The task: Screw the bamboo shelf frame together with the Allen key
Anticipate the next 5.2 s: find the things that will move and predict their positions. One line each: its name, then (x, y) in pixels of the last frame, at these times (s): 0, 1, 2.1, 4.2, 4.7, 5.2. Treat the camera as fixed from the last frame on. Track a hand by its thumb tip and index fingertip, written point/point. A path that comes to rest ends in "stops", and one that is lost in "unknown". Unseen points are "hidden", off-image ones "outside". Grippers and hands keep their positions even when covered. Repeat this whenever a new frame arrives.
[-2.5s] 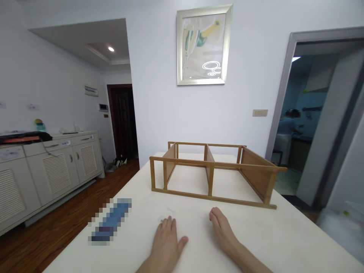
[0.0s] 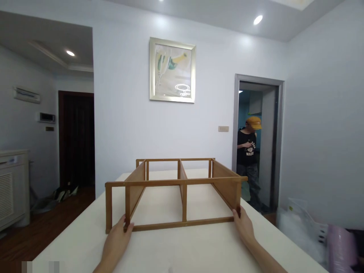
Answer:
bamboo shelf frame: (181, 193) (178, 195) (184, 193) (178, 185) (185, 188) (187, 190)
left hand: (129, 221)/(124, 215) (125, 223)/(123, 224) unknown
right hand: (234, 208)/(235, 203) (233, 208)/(233, 206) (240, 211)/(240, 210) (179, 228)/(176, 231) (201, 230)/(195, 218) (197, 247)/(205, 216)

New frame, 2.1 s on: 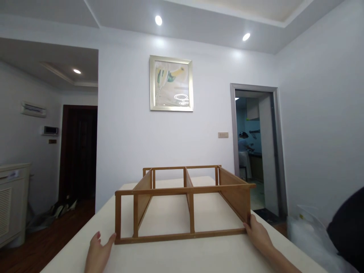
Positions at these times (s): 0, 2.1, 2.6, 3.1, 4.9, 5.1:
bamboo shelf frame: (187, 203) (181, 194) (187, 197) (189, 199) (186, 194) (188, 194)
right hand: (246, 221)/(246, 220) (183, 242)/(180, 245) (207, 243)/(200, 230) (203, 263)/(210, 227) (229, 223)/(233, 225) (207, 226)/(209, 224)

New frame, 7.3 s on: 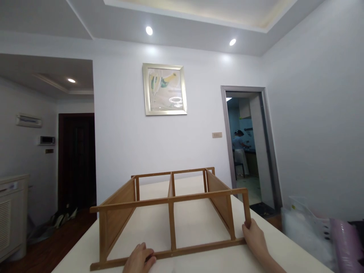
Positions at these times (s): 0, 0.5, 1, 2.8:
bamboo shelf frame: (172, 212) (174, 215) (175, 196) (174, 191)
right hand: (245, 223)/(244, 224) (246, 218)/(248, 221) (244, 186)/(250, 190) (213, 175)/(215, 173)

